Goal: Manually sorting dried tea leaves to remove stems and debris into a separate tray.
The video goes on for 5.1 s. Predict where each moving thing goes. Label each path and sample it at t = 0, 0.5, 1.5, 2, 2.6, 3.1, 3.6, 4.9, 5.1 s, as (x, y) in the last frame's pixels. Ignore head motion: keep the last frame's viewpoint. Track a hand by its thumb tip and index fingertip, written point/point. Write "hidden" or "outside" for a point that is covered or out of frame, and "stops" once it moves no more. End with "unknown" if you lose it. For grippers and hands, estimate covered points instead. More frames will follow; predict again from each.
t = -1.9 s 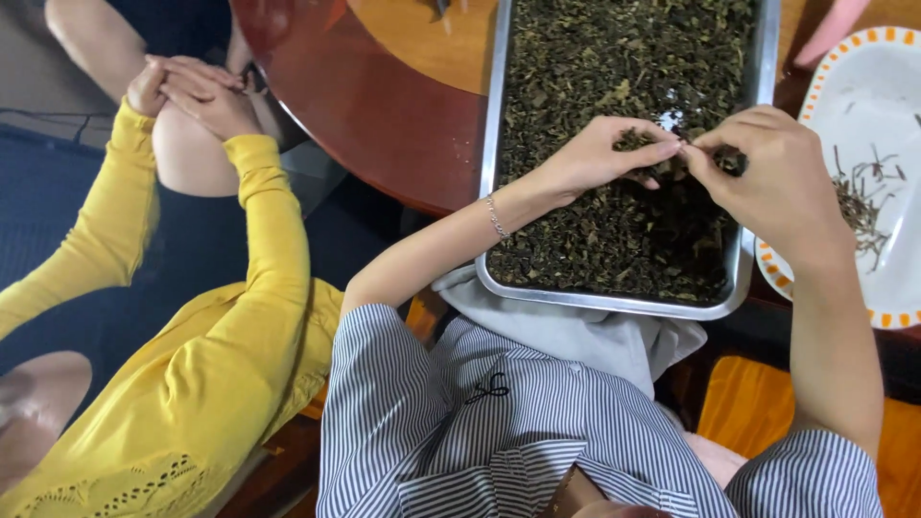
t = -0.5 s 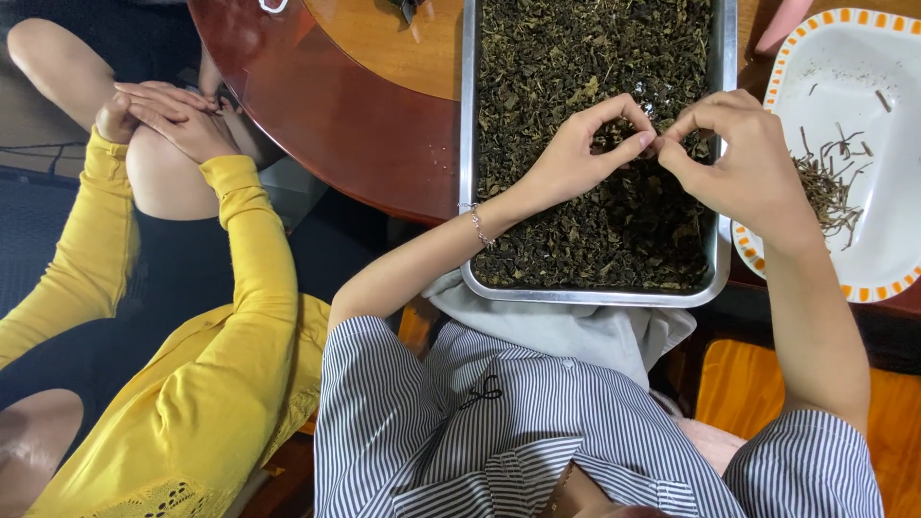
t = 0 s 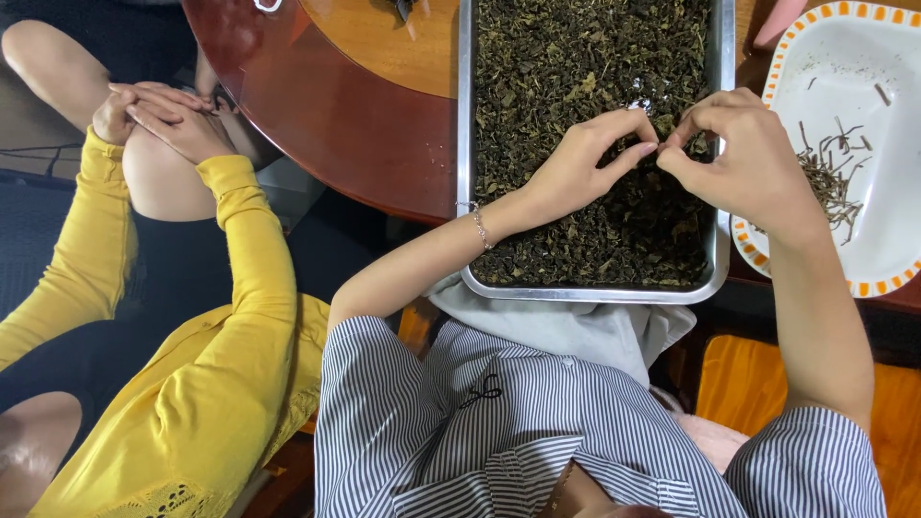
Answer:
left hand: (654, 148)/(651, 150) (651, 160)/(652, 160) (631, 120)/(635, 124) (595, 121)/(597, 100) (592, 135)/(589, 118) (609, 107)/(610, 110) (620, 110)/(627, 116) (533, 82)/(548, 72) (578, 97)/(587, 88)
right hand: (666, 152)/(670, 151) (660, 162)/(674, 160) (675, 122)/(695, 116) (718, 138)/(733, 128) (820, 160)/(843, 160) (719, 143)/(718, 136) (634, 119)/(632, 104) (634, 85)/(636, 87) (626, 108)/(632, 98)

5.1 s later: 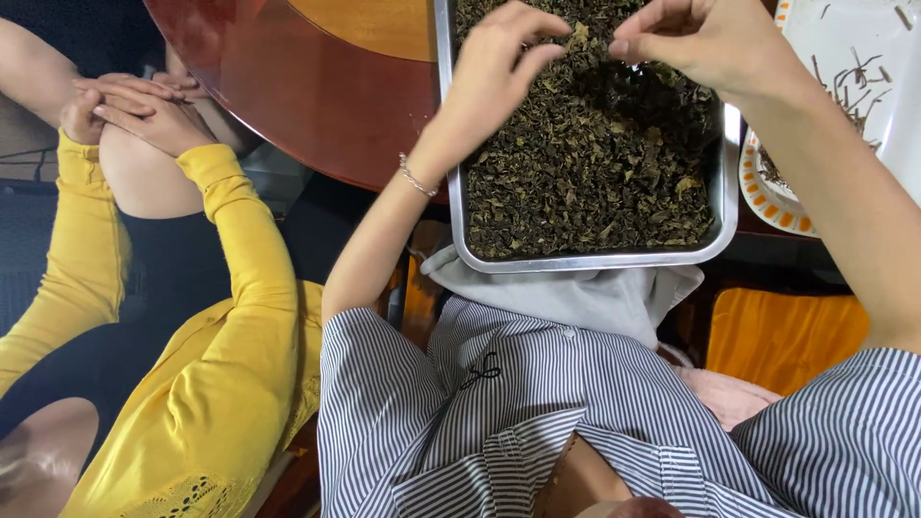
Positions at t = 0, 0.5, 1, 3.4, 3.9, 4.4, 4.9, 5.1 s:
left hand: (558, 44)/(567, 32) (579, 43)/(580, 46) (484, 27)/(491, 30) (607, 78)/(611, 38) unknown
right hand: (612, 52)/(617, 40) (584, 68)/(592, 53) (524, 41)/(527, 44) unknown

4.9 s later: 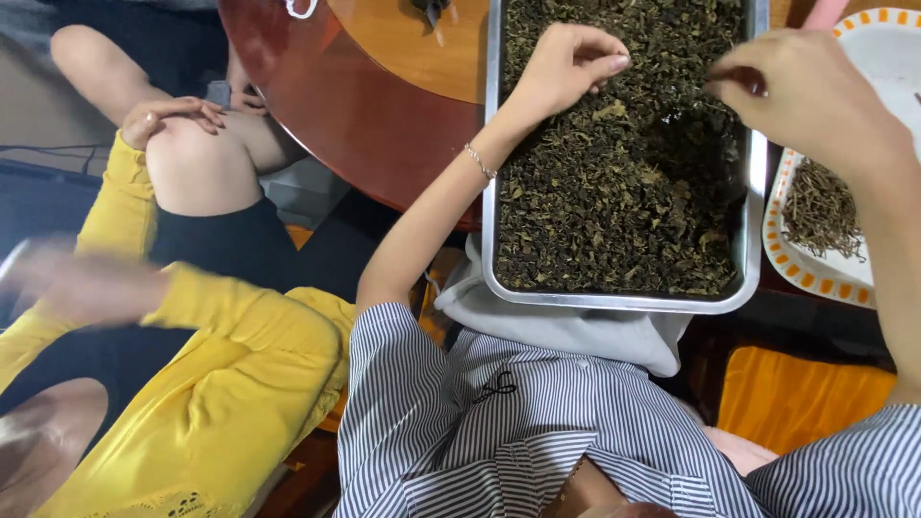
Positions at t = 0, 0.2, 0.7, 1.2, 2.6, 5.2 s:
left hand: (626, 61)/(630, 63) (608, 69)/(618, 67) (599, 91)/(605, 74) (611, 97)/(603, 95) (591, 120)/(591, 81) (613, 95)/(625, 59)
right hand: (723, 81)/(714, 82) (686, 52)/(704, 62) (620, 44)/(602, 18) (644, 74)/(633, 67) unknown

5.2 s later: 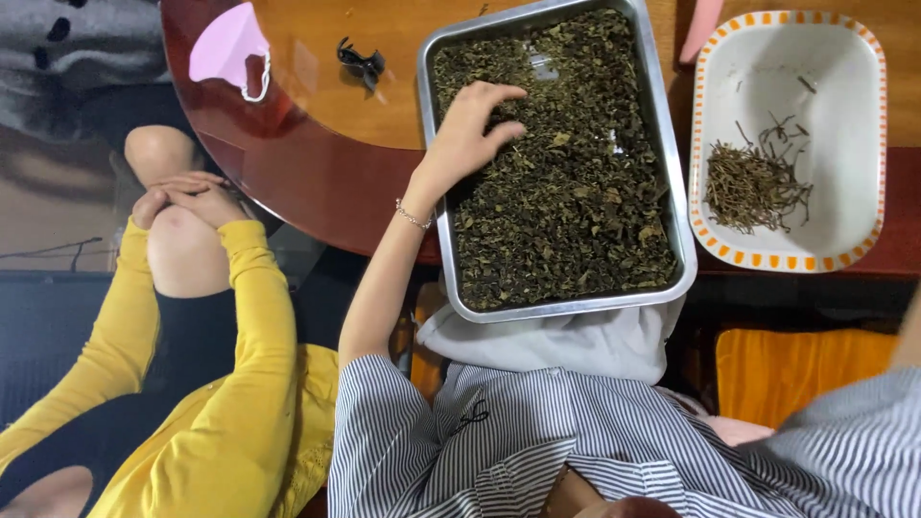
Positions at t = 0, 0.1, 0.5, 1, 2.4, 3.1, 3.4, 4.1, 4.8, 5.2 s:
handful of dried tea leaves: hidden hidden hidden hidden hidden hidden (558, 172) (568, 151) (608, 113) (573, 120)
left hand: (524, 129)/(528, 98) (539, 155)/(534, 108) (562, 176)/(562, 122) (561, 170)/(564, 132) (558, 151)/(568, 132) (541, 225)/(561, 149) (539, 204)/(562, 147) (546, 172)/(569, 134) (562, 123)/(582, 94) (544, 107)/(583, 113)

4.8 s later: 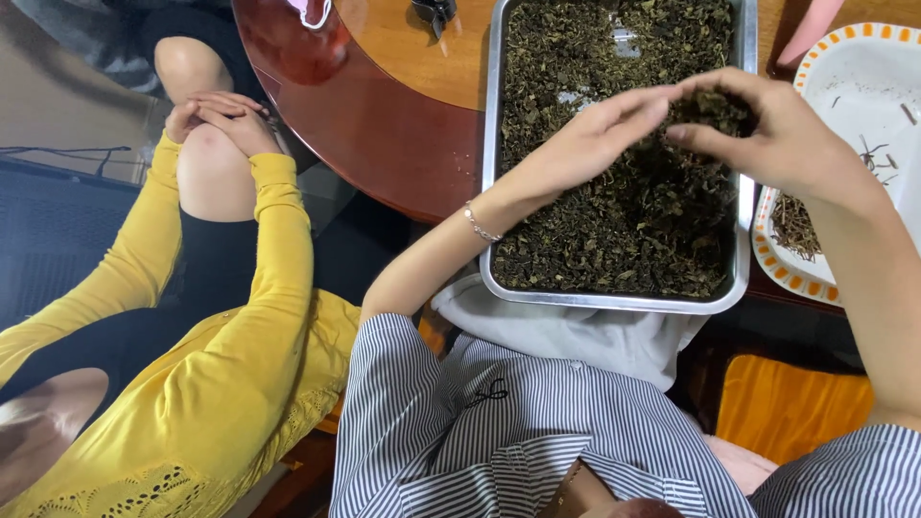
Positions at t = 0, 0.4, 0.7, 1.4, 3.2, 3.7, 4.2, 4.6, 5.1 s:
handful of dried tea leaves: (708, 115) (667, 116) (639, 135) (624, 144) (641, 129) (638, 122) (642, 121) (631, 125) (633, 131)
left hand: (661, 117)/(685, 89) (630, 96)/(669, 109) (617, 116)/(645, 121) (625, 109)/(655, 103) (655, 115)/(669, 92) (659, 108)/(670, 77) (664, 100)/(679, 71) (653, 112)/(675, 81) (648, 109)/(684, 87)
right hand: (675, 137)/(668, 96) (643, 129)/(634, 91) (624, 136)/(615, 98) (636, 123)/(621, 107) (711, 99)/(709, 76) unknown

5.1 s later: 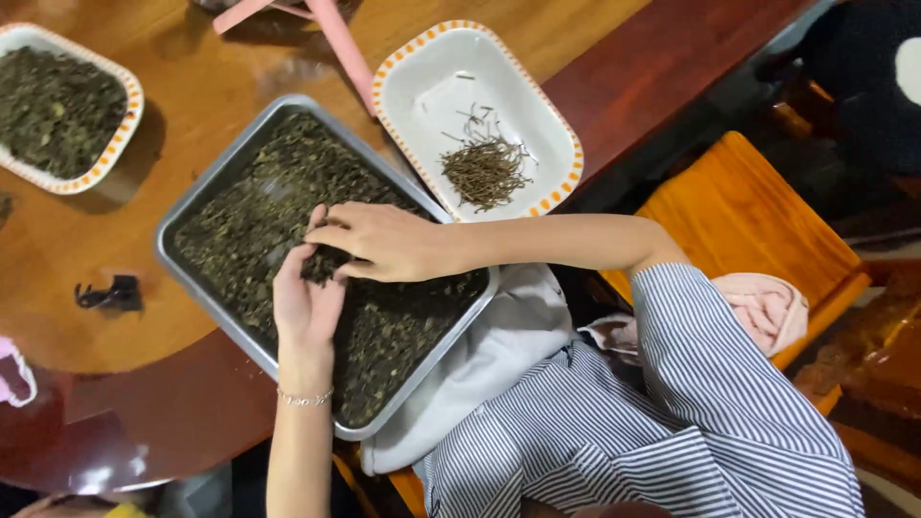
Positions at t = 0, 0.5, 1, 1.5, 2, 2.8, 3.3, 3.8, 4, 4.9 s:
left hand: (316, 243)/(322, 210) (310, 237)/(324, 219) (308, 231)/(327, 202) (286, 239)/(316, 202) (301, 253)/(324, 205) (302, 268)/(330, 210) (305, 259)/(331, 215) (375, 301)/(338, 250) (368, 331)/(299, 258) (375, 289)/(325, 240)
right hand: (336, 274)/(311, 242) (324, 246)/(314, 242) (333, 248)/(329, 245) (328, 216)/(320, 215) (333, 241)/(321, 229) (325, 251)/(317, 249) (332, 252)/(321, 245) (414, 275)/(376, 230) (419, 288)/(359, 215) (365, 299)/(319, 235)

